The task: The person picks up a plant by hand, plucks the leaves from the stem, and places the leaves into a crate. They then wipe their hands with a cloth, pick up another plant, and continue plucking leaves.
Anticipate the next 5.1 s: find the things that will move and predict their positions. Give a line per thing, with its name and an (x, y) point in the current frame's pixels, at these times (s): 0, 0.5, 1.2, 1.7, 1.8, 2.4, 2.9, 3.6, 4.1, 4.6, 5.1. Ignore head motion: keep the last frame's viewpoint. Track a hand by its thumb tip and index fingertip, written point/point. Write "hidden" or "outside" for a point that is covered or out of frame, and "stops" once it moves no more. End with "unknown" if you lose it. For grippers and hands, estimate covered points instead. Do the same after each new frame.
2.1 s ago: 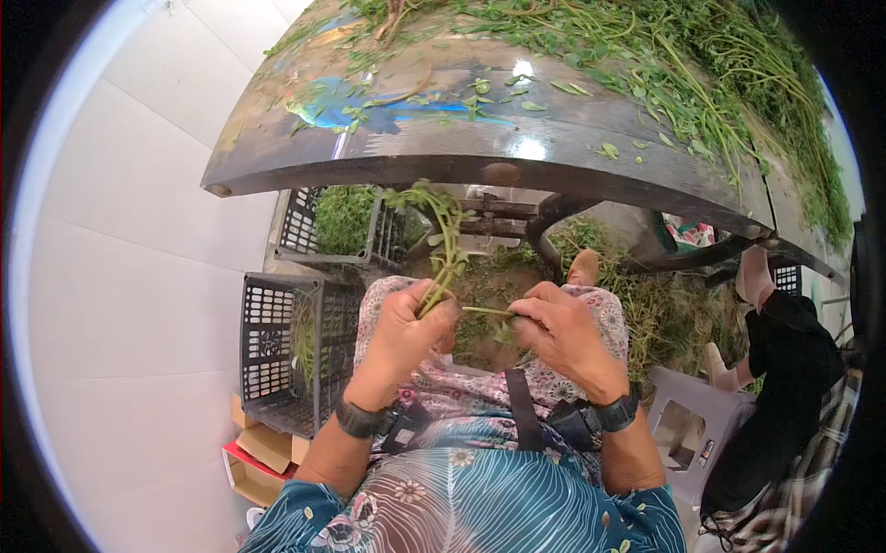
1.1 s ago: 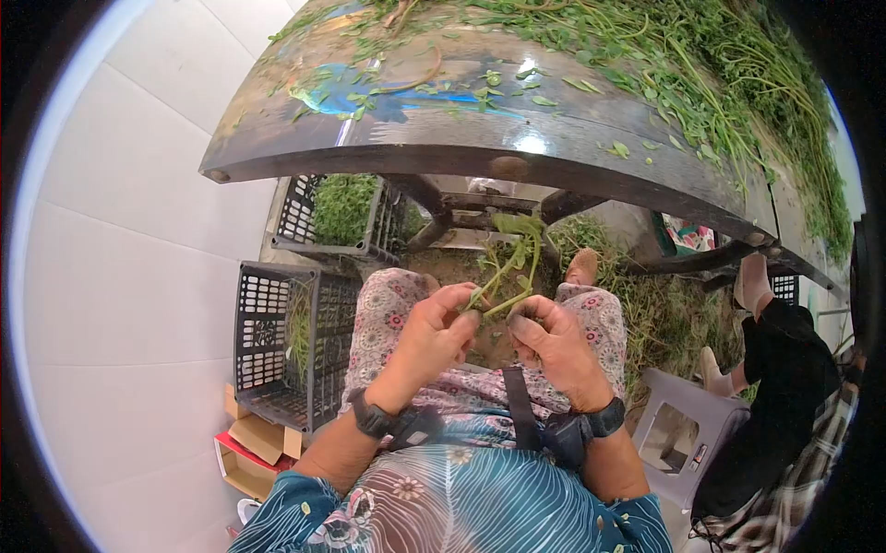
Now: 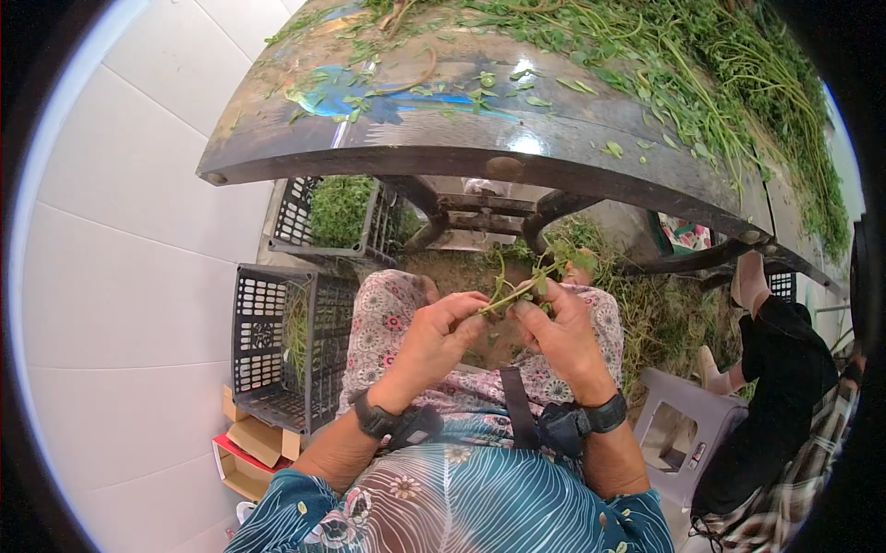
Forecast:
branched green plant stem: (518, 288) (514, 284) (512, 289) (514, 309) (514, 313) (509, 302) (515, 313) (514, 314) (515, 315) (500, 330) (444, 330)
handful of plucked green leaves: hidden (563, 310) (572, 313) (560, 316) (558, 316) (546, 320) (571, 312) (547, 313) (590, 298) (532, 342) (574, 297)
left hand: (480, 320)/(485, 311) (473, 322)/(478, 310) (477, 323)/(478, 310) (492, 338)/(495, 322) (498, 334)/(499, 327) (495, 333)/(490, 329) (505, 345)/(502, 351) (494, 336)/(495, 327) (485, 333)/(485, 328) (479, 333)/(477, 330) (455, 288)/(470, 292)
right hand: (521, 304)/(516, 304) (558, 311)/(549, 304) (568, 317)/(562, 306) (535, 309)/(530, 300) (522, 318)/(519, 308) (528, 320)/(525, 307) (564, 313)/(562, 277) (528, 327)/(525, 310) (569, 308)/(565, 290) (538, 343)/(527, 324) (583, 278)/(572, 270)

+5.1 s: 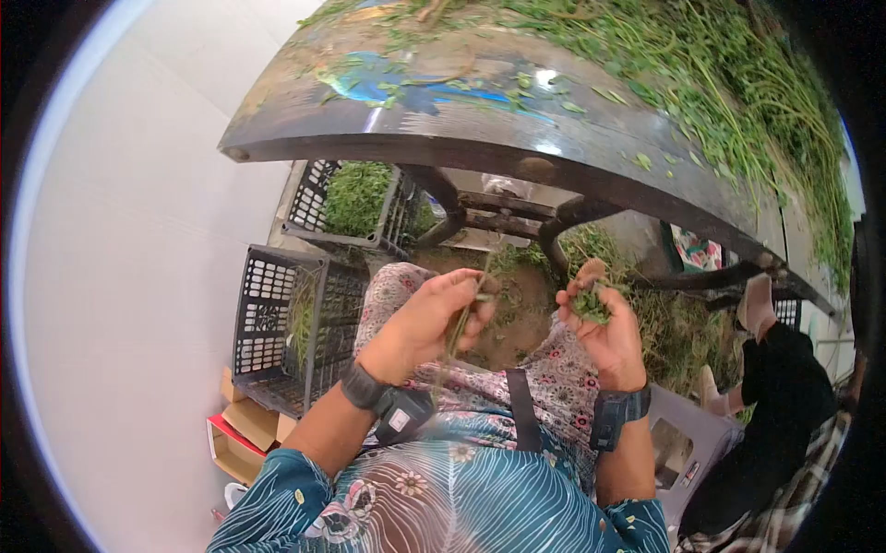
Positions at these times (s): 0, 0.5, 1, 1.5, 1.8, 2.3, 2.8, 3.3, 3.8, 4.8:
branched green plant stem: (460, 326) (391, 304) (253, 306) hidden hidden hidden hidden hidden hidden hidden
handful of plucked green leaves: (590, 304) (541, 324) (495, 317) (453, 304) (338, 194) hidden hidden hidden hidden hidden
left hand: (475, 285)/(489, 290) (361, 254)/(382, 252) (226, 292)/(232, 286) (300, 307)/(309, 303) (323, 296)/(336, 291) (370, 263)/(382, 258) (410, 307)/(419, 295) (373, 145)/(380, 124) (409, 85)/(412, 70) (423, 89)/(437, 85)
right hand: (600, 286)/(589, 277) (543, 301)/(535, 296) (493, 300)/(489, 295) (447, 284)/(444, 282) (368, 188)/(362, 193) (354, 271)/(352, 264) (467, 309)/(449, 265) (498, 3)/(493, 2) outside (764, 77)/(719, 56)

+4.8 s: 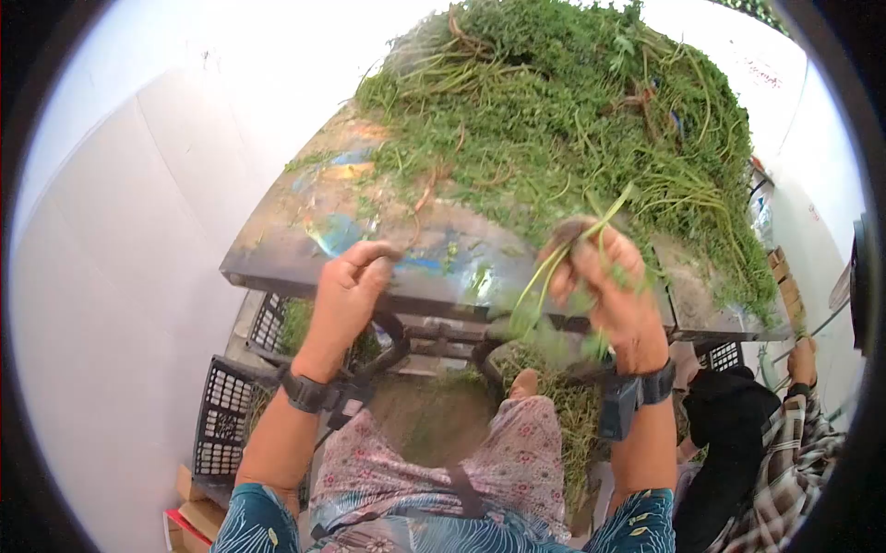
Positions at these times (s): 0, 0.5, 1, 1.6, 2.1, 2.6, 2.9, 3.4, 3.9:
leafy plant with reddish stem: (561, 270) (444, 373) (431, 394) (431, 402) (421, 405) (419, 405) (404, 401) (407, 397) (420, 398)
left hand: (391, 267)/(398, 262) (431, 363)/(437, 359) (422, 396)/(425, 385) (428, 402)/(431, 398) (418, 394)/(421, 393) (420, 395)/(419, 396) (400, 382)/(405, 381) (400, 378)/(404, 376) (420, 393)/(418, 382)
right hand: (579, 242)/(559, 233) (461, 374)/(447, 372) (442, 410)/(435, 399) (457, 390)/(449, 387) (449, 404)/(440, 395) (441, 417)/(437, 408) (480, 389)/(475, 384) (444, 426)/(446, 414) (444, 425)/(443, 417)

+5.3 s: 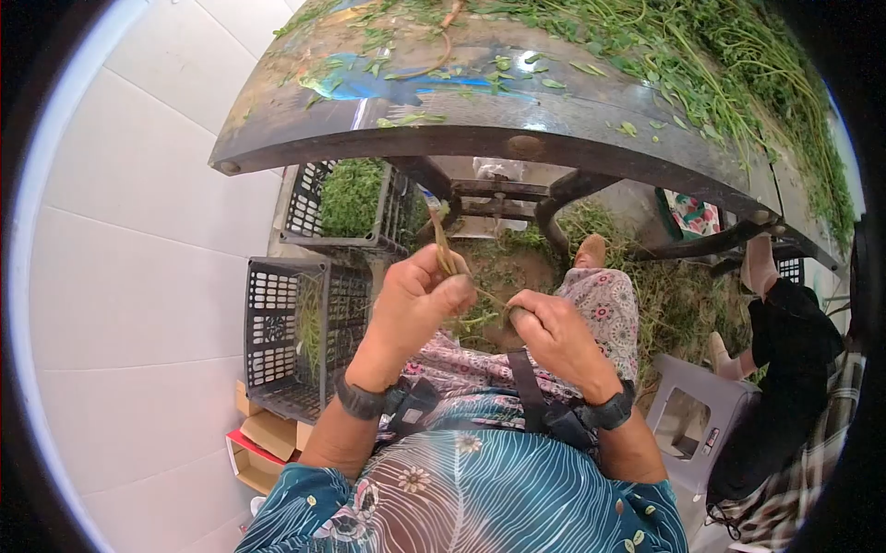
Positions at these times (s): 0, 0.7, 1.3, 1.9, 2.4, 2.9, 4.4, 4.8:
leafy plant with reddish stem: (457, 276) (452, 269) (478, 269) (446, 261) (463, 263) stops
handful of plucked green leaves: hidden (545, 300) (519, 313) (576, 293) (539, 285) (538, 299) (528, 307) (541, 292)
left hand: (471, 281)/(467, 276) (460, 261)/(461, 257) (481, 295)/(487, 293) (478, 289)/(481, 286) (488, 288)/(489, 286) (489, 284)/(492, 285) (483, 282)/(484, 273) (487, 285)/(488, 276)
right hand: (523, 312)/(516, 308) (526, 310)/(522, 291) (506, 320)/(504, 304) (568, 280)/(558, 264) (529, 289)/(524, 275) (520, 301)/(516, 287) (505, 316)/(501, 307) (522, 290)/(521, 284)

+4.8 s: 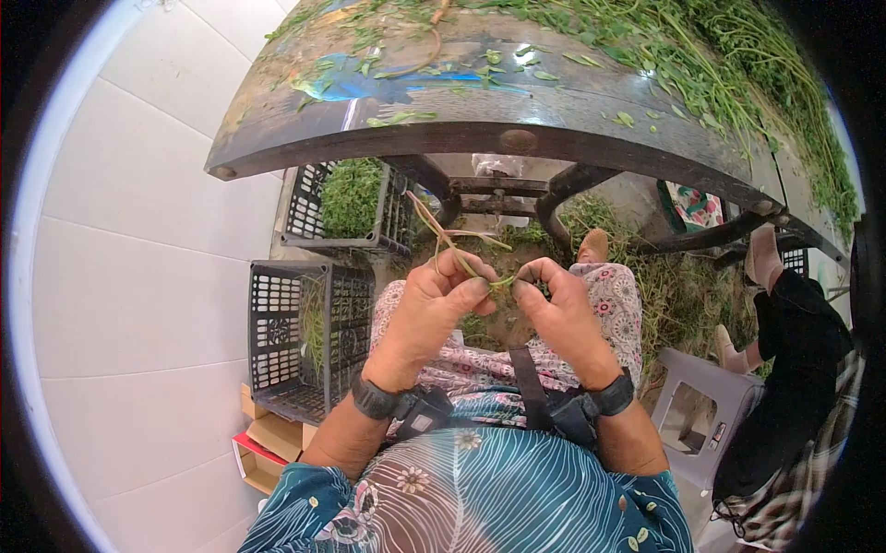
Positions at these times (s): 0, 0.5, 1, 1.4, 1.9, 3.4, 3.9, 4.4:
leafy plant with reddish stem: (460, 257) (449, 250) (459, 256) (456, 246) (438, 247) hidden hidden hidden
handful of plucked green leaves: (541, 289) (538, 296) (535, 304) (580, 281) (536, 307) (421, 274) hidden hidden
left hand: (485, 283)/(485, 274) (476, 275)/(477, 267) (488, 288)/(488, 279) (486, 279)/(486, 272) (462, 287)/(466, 282) (412, 255)/(434, 254) (351, 236)/(368, 230) (413, 271)/(424, 270)
right hand: (521, 287)/(521, 281) (557, 268)/(552, 260) (520, 303)/(514, 290) (580, 257)/(572, 246) (534, 275)/(533, 269) (419, 281)/(417, 247) (546, 284)/(544, 267) (563, 310)/(559, 288)

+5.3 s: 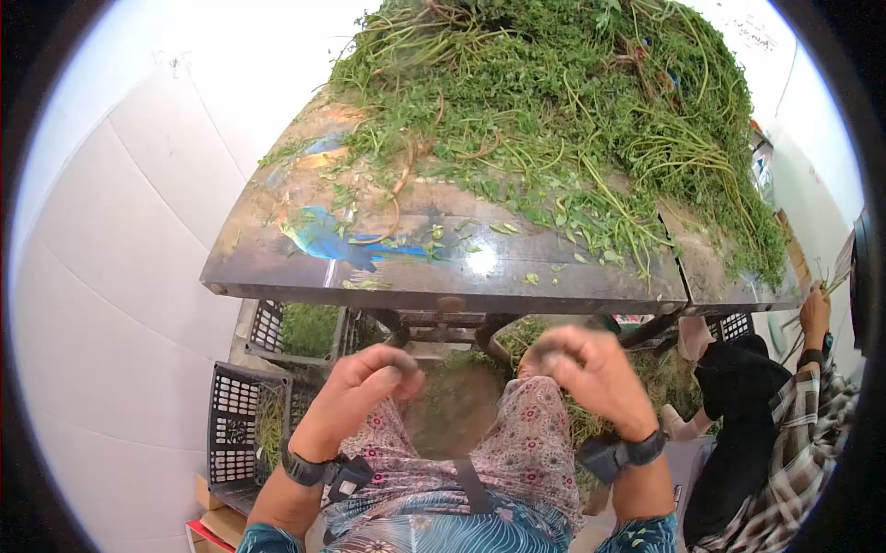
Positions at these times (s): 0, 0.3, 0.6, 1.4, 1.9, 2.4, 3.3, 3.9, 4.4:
small leafy green sprig: hidden hidden hidden (568, 200) (508, 240) (473, 337) (478, 405) stops
left hand: (395, 370)/(410, 370) (464, 280)/(476, 278) (479, 256)/(486, 253) (480, 258)/(485, 252) (497, 286)/(493, 258) (491, 377)/(495, 368) (465, 430)/(463, 424) (462, 429)/(462, 422) (462, 427)/(463, 417)
right hand: (550, 361)/(542, 345) (541, 245)/(535, 220) (552, 247)/(544, 229) (599, 162)/(585, 159) (571, 217)/(546, 199) (576, 350)/(564, 333) (502, 414)/(492, 413) (491, 416)/(483, 412) (481, 423)/(477, 419)

